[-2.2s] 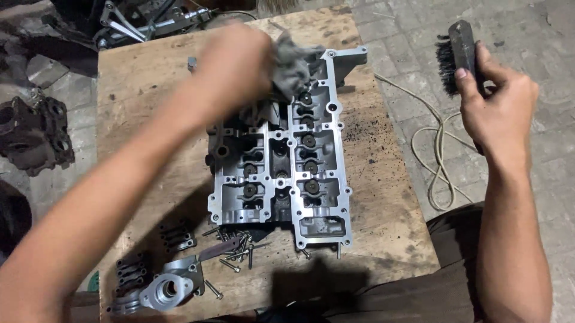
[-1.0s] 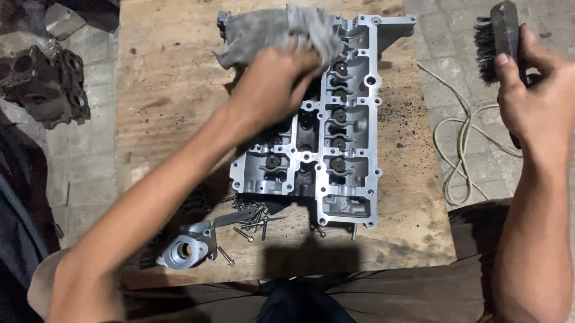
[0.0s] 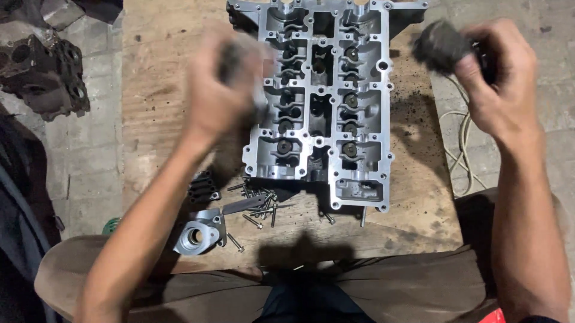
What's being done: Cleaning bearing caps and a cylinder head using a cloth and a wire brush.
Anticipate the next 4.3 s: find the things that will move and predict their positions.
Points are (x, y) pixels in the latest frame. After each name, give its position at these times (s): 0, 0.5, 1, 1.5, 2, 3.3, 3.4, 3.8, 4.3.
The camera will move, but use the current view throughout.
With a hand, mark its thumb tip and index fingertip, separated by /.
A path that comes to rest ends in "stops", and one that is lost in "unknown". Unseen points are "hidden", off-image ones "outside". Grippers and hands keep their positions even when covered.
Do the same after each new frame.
grey cloth rag: (244, 72) (251, 70) (247, 63) (245, 65) (247, 66) (282, 81) (286, 95) (274, 80) (267, 79)
dark wire brush: (454, 49) (373, 66) (340, 79) (332, 75) (335, 120) (476, 75) (473, 77) (467, 86) (470, 92)
left hand: (260, 52)/(257, 52) (285, 91)/(283, 78) (279, 86)/(278, 75) (276, 89)/(276, 78) (281, 90)/(280, 79) (338, 114)/(338, 83) (332, 156)/(347, 128) (336, 93)/(341, 65) (341, 82)/(343, 71)
right hand: (455, 53)/(459, 45) (357, 53)/(378, 49) (323, 102)/(311, 95) (322, 89)/(323, 92) (320, 149)/(324, 142) (473, 58)/(474, 66) (471, 61)/(471, 66) (463, 70)/(470, 80) (469, 68)/(474, 76)

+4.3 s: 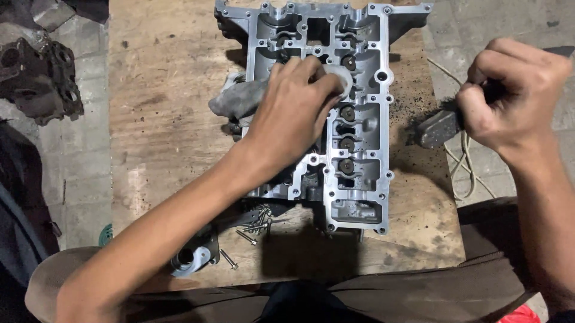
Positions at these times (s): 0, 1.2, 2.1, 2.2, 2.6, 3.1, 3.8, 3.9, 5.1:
grey cloth rag: (256, 97) (109, 129) (97, 151) (133, 161) (157, 154) (132, 169) (268, 269) (292, 253) (299, 239)
dark wire brush: (472, 108) (399, 233) (344, 275) stops
small aluminium bearing cap: (192, 218) (192, 218) (192, 218) (192, 218) (192, 218) (201, 217) (323, 208) (314, 210) (320, 250)
left hand: (335, 99)/(337, 87) outside (27, 162)/(14, 152) (102, 166)/(92, 154) (161, 182)/(159, 168) (110, 165)/(98, 158) (258, 256)/(242, 216) (286, 252)/(287, 208) (290, 250)/(295, 219)
right hand: (470, 82)/(475, 90) (421, 201)/(428, 179) (430, 272)/(391, 241) (390, 288)/(394, 276) (214, 224)/(206, 225) (221, 221)/(215, 211) (340, 231)/(347, 207) (334, 237)/(341, 216) (322, 266)/(327, 245)

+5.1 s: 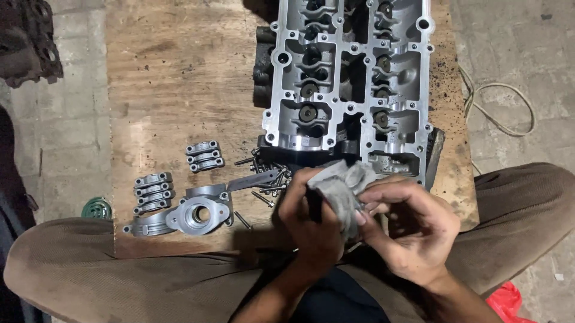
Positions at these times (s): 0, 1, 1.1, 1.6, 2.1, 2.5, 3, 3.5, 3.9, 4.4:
grey cloth rag: (340, 190) (325, 201) (355, 199) (311, 195) (345, 180) (345, 178) (331, 177) (335, 195) (354, 203) (350, 202)
small aluminium bearing cap: (359, 203) (366, 201) (363, 202) (352, 205) (351, 195) (349, 187) (347, 177) (335, 194) hidden hidden
left hand: (332, 200)/(334, 172) (317, 203)/(336, 173) (348, 217)/(344, 193) (309, 191)/(305, 183) (342, 195)/(343, 179) (351, 198)/(351, 177) (327, 179)/(343, 178) (321, 184)/(335, 177) (323, 180)/(342, 168) (338, 187)/(347, 201)
right hand: (358, 221)/(367, 198) (376, 208)/(386, 188) (374, 209)/(384, 185) (364, 213)/(378, 201) (347, 214)/(368, 200) (348, 202)/(363, 195) (351, 199)/(367, 190) (374, 190)/(388, 158) (380, 198)/(378, 194) (361, 210)/(376, 179)

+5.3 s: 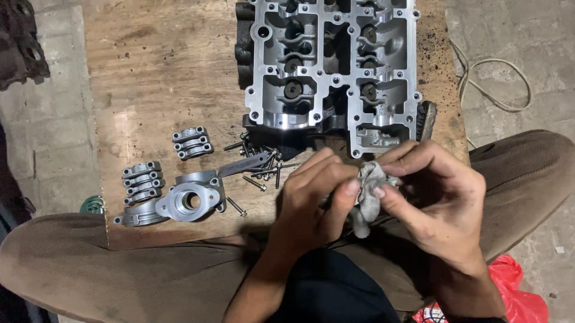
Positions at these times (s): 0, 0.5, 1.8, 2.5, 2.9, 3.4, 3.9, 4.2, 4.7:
grey cloth rag: (368, 193) (374, 189) (368, 186) (367, 176) (365, 172) (345, 169) (319, 156) (325, 161) (320, 163)
small aluminium bearing cap: hidden hidden hidden hidden (366, 170) (338, 154) (332, 160) (328, 163) (322, 169)
left hand: (357, 183)/(357, 180) (359, 185)/(360, 191) (348, 179)/(351, 184) (352, 174)/(357, 174) (343, 172)/(354, 170) (311, 161)/(321, 145) (308, 168)/(315, 166) (306, 174)/(316, 175) (297, 168)/(308, 167)
right hand: (374, 192)/(389, 174) (385, 193)/(410, 173) (381, 182)/(418, 145) (380, 177)/(397, 150) (347, 193)/(381, 139) (376, 177)/(393, 160) (329, 184)/(368, 167) (341, 188)/(390, 182) (341, 203)/(363, 196)

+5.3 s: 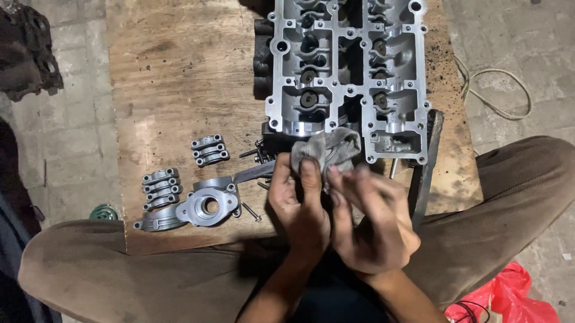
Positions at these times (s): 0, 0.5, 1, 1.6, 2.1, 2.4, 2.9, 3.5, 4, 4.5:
grey cloth rag: (328, 154) (328, 155) (323, 162) (338, 163) (340, 169) (335, 163) (336, 158) (337, 160) (336, 167) (333, 169)
small aluminium bearing cap: hidden hidden hidden (344, 157) (337, 157) (333, 151) (338, 155) (346, 150) (348, 148) (357, 155)
left hand: (312, 165)/(319, 164) (319, 174)/(317, 169) (316, 173)/(312, 170) (338, 177)/(329, 180) (337, 179)/(331, 185) (329, 174)/(327, 181) (334, 175)/(325, 171) (337, 183)/(327, 146) (340, 180)/(332, 161) (343, 179)/(333, 160)
right hand: (336, 189)/(362, 168) (328, 218)/(371, 149) (333, 241)/(358, 179) (351, 181)/(365, 166) (364, 164)/(366, 165) (346, 177)/(359, 163) (353, 164)/(362, 154) (382, 159)/(358, 162) (369, 175)/(359, 166) (361, 176)/(357, 165)

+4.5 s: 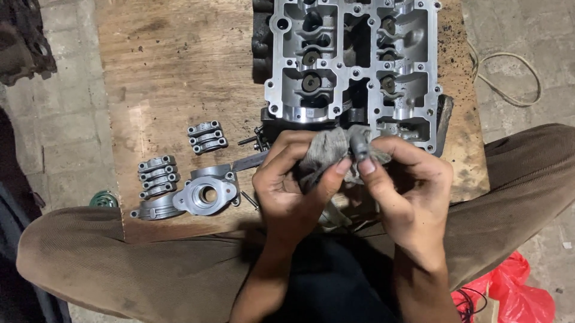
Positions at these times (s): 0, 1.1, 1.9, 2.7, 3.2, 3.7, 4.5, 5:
grey cloth rag: (334, 160) (343, 170) (343, 164) (314, 164) (310, 162) (321, 161) (309, 159) (306, 154)
small aluminium bearing cap: (359, 145) hidden (366, 156) (346, 173) (351, 152) (335, 174) (321, 167) (319, 158)
left hand: (345, 171)/(335, 150) (329, 188)/(330, 158) (323, 180)/(321, 163) (299, 181)/(294, 164) (299, 156)/(289, 136) (307, 174)/(302, 145) (306, 164)/(307, 142) (301, 158)/(303, 125)
right hand: (364, 167)/(359, 156) (355, 174)/(363, 150) (361, 163)/(383, 139) (397, 164)/(421, 134) (358, 170)/(377, 151) (528, 239)/(545, 239) (375, 250)/(376, 254) unknown

